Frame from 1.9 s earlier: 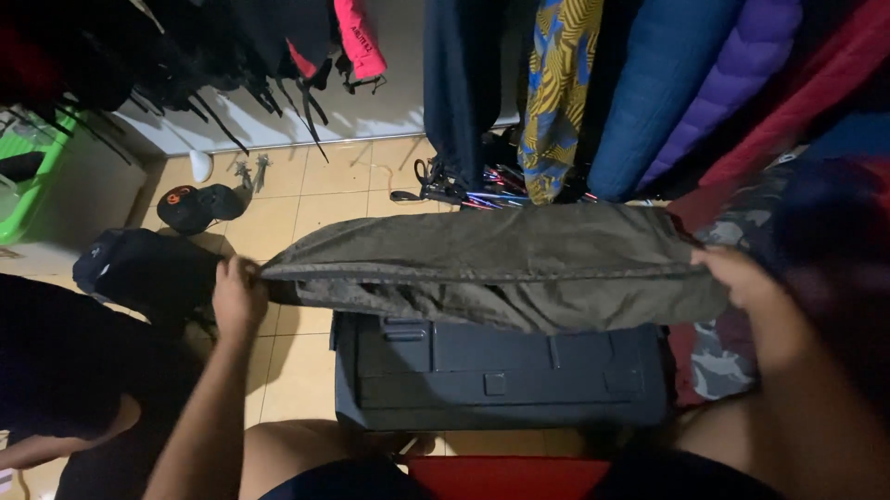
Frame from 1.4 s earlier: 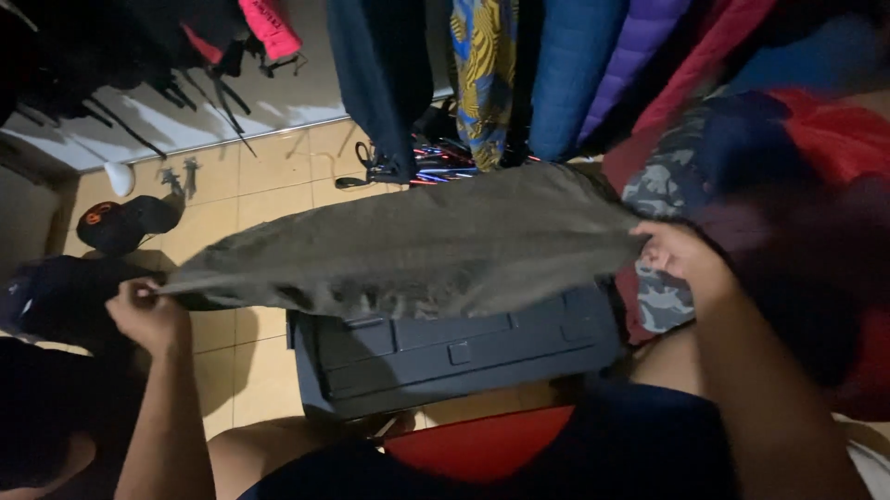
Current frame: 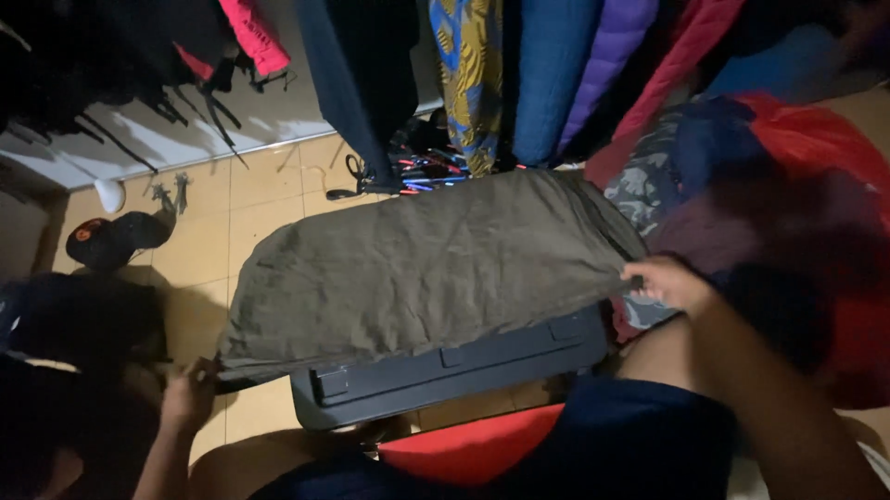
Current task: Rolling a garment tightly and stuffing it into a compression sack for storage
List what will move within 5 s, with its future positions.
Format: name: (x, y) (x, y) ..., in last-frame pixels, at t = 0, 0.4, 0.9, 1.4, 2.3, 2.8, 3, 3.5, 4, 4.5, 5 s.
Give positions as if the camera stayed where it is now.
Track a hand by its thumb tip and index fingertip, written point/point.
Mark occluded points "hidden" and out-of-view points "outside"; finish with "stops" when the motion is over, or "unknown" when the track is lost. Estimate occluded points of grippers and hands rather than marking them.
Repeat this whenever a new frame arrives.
olive green jacket: (431, 271) (426, 271) (410, 175) (428, 253) (439, 272) (419, 229) (395, 149) (437, 244) (436, 262) (438, 252) (431, 280)
left hand: (206, 376)/(219, 367) (209, 380)/(219, 373) (128, 214)/(139, 199) (186, 337)/(194, 329) (289, 374)/(299, 355) (197, 270)/(198, 266) (126, 152)/(130, 135) (255, 337)/(250, 341) (344, 352)/(345, 322) (295, 333)/(301, 328) (271, 404)/(266, 398)
right hand: (621, 274)/(621, 268) (613, 298)/(617, 294) (634, 104)/(641, 114) (620, 236)/(633, 253) (569, 310)/(575, 298) (603, 198)/(601, 200) (613, 89)/(600, 73) (606, 249)/(586, 237) (572, 296)/(552, 270) (581, 272)/(560, 268) (623, 315)/(611, 304)

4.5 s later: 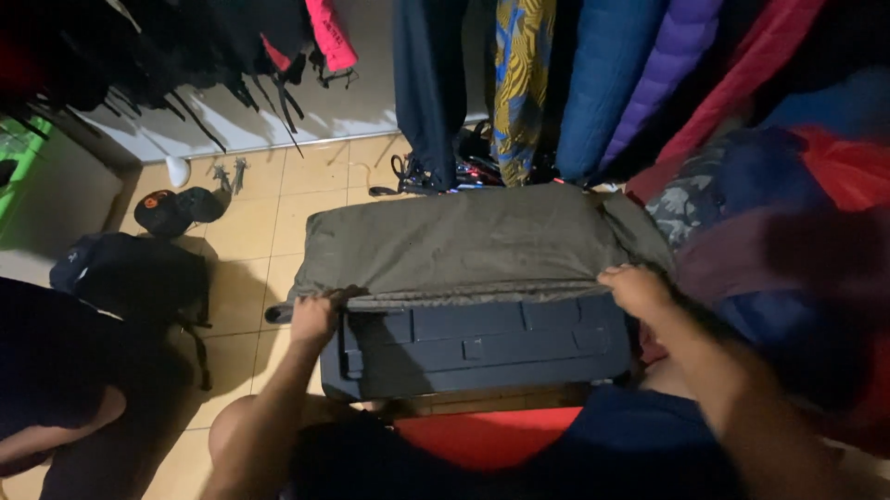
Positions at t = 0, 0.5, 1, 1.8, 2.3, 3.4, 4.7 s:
olive green jacket: (476, 247) (466, 272) (473, 260) (463, 254) (455, 254) (458, 253) (467, 256)
left hand: (333, 307)/(339, 303) (303, 370)/(299, 364) (301, 297)/(291, 290) (286, 295)/(281, 305) (283, 310)/(284, 320) (276, 307)/(276, 317) (459, 319)/(460, 291)
right hand: (615, 283)/(595, 278) (656, 329)/(644, 318) (636, 249)/(639, 232) (629, 247)/(644, 239) (614, 233)/(650, 236) (641, 226)/(648, 224) (460, 313)/(455, 287)

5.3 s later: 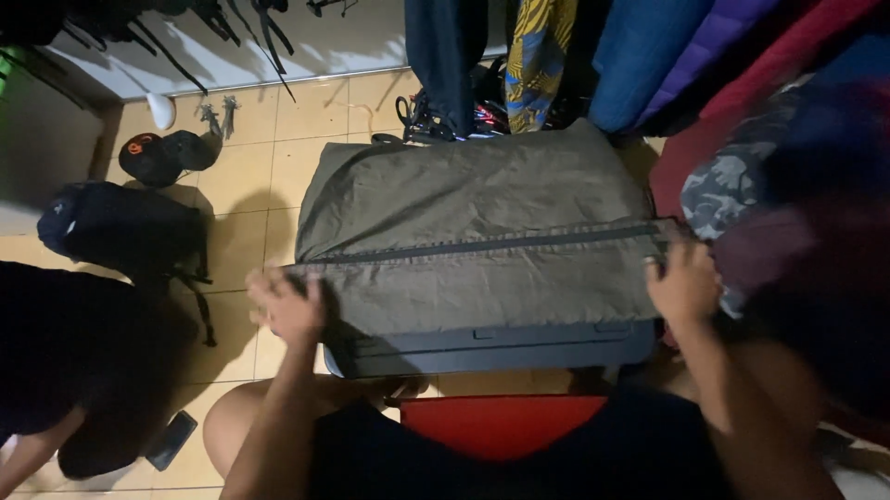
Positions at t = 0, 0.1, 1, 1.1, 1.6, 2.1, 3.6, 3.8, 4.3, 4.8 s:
olive green jacket: (476, 233) (475, 237) (473, 269) (470, 264) (465, 266) (450, 259) (466, 259) (473, 247) (472, 299) (466, 274)
left hand: (320, 279)/(287, 267) (298, 281)/(268, 295) (335, 269)/(305, 248) (335, 260)/(306, 238) (348, 279)/(330, 257) (328, 302)/(317, 300) (300, 178)/(295, 172) (278, 178)/(281, 191) (266, 259)/(281, 241) (244, 215)/(256, 198)
right hand: (644, 260)/(671, 238) (654, 262)/(696, 265) (590, 252)/(604, 232) (560, 248)/(569, 225) (333, 213)/(326, 171) (308, 163)/(319, 147) (611, 146)/(632, 159) (638, 157)/(656, 146) (645, 263)/(645, 215) (647, 179)/(655, 156)

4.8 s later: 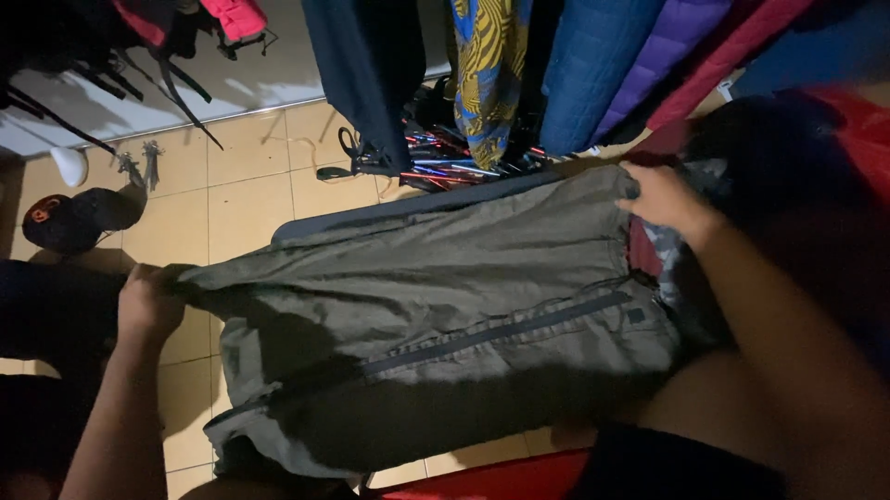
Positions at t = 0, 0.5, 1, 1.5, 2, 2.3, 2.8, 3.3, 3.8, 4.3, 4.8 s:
olive green jacket: (438, 326) (439, 325) (437, 320) (432, 319) (427, 303) (433, 323) (443, 331) (450, 327) (444, 323) (444, 322) (448, 317)
left hand: (173, 290)/(186, 267) (175, 304)/(185, 289) (232, 266)/(226, 245) (208, 266)/(208, 261) (169, 259)/(166, 256) (216, 375)/(229, 334) (215, 402)/(227, 374) (270, 364)/(277, 338) (236, 361)/(236, 340) (408, 302)/(395, 270) (272, 318)/(238, 300)
right hand: (614, 204)/(619, 178) (592, 234)/(582, 210) (580, 207)/(542, 172) (581, 214)/(566, 181) (616, 179)/(608, 165) (618, 282)/(614, 264) (625, 284)/(623, 281) (626, 284)/(615, 276) (610, 329)/(619, 303) (436, 293)/(434, 262) (570, 283)/(585, 251)

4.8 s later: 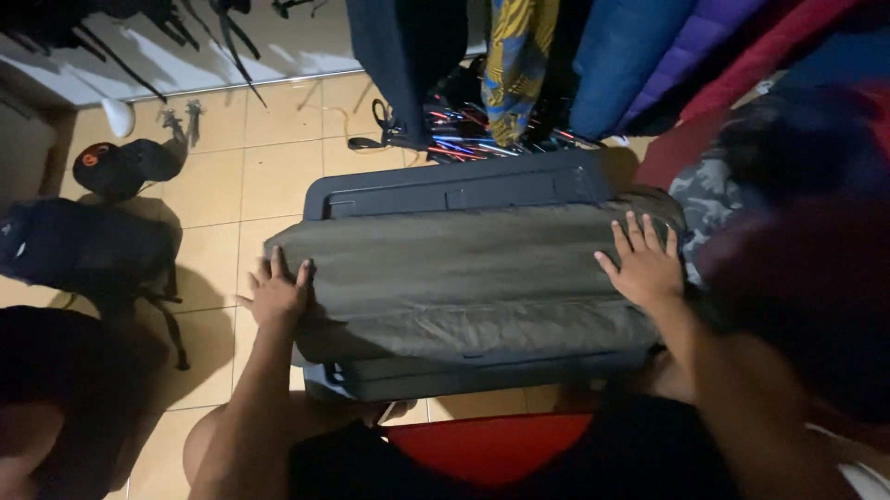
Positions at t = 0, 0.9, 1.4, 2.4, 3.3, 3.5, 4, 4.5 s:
olive green jacket: (473, 278) (463, 269) (466, 269) (482, 279) (492, 279) (487, 282) (481, 274) (487, 281)
left hand: (309, 263)/(279, 245) (350, 270)/(355, 244) (367, 311)/(369, 264) (640, 218)/(651, 205) (638, 330)/(642, 322) (589, 257)/(601, 268) (617, 288)/(568, 294) (609, 237)/(632, 210)
right hand: (594, 256)/(612, 228) (595, 330)/(595, 308) (625, 238)/(653, 225) (718, 232)/(733, 229) (797, 259)/(797, 241) (682, 282)/(687, 260) (635, 316)/(646, 303) (717, 285)/(717, 283)

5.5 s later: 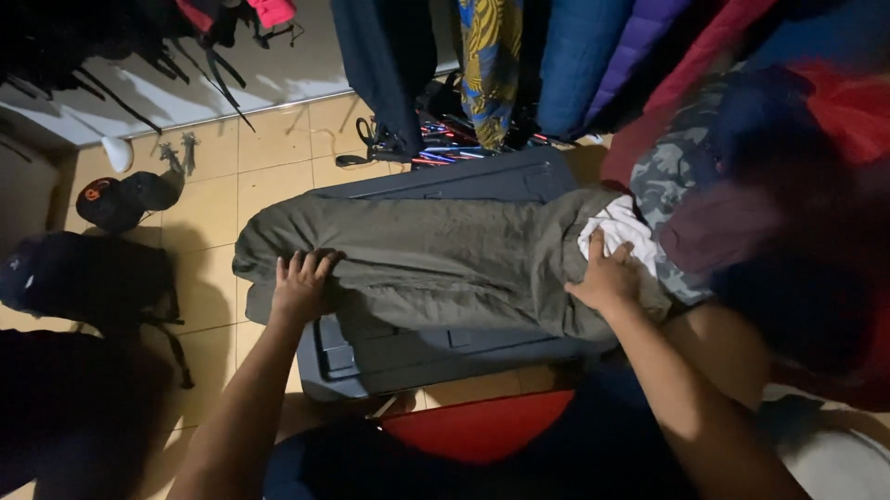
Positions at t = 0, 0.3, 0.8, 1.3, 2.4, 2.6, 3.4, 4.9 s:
olive green jacket: (445, 264) (431, 261) (436, 259) (442, 259) (444, 265) (446, 267) (445, 250) (421, 267)
left hand: (331, 309)/(333, 254) (318, 283)/(307, 258) (458, 279)/(449, 261) (549, 282)/(561, 235) (289, 274)/(250, 266) (289, 262)/(239, 262) (627, 323)/(619, 295) (560, 359)/(529, 316)
right hand: (567, 286)/(603, 232) (556, 250)/(569, 236) (530, 283)/(529, 259) (617, 269)/(639, 245) (559, 234)/(561, 219) (602, 242)/(573, 228) (630, 245)/(591, 236) (557, 279)/(539, 275)

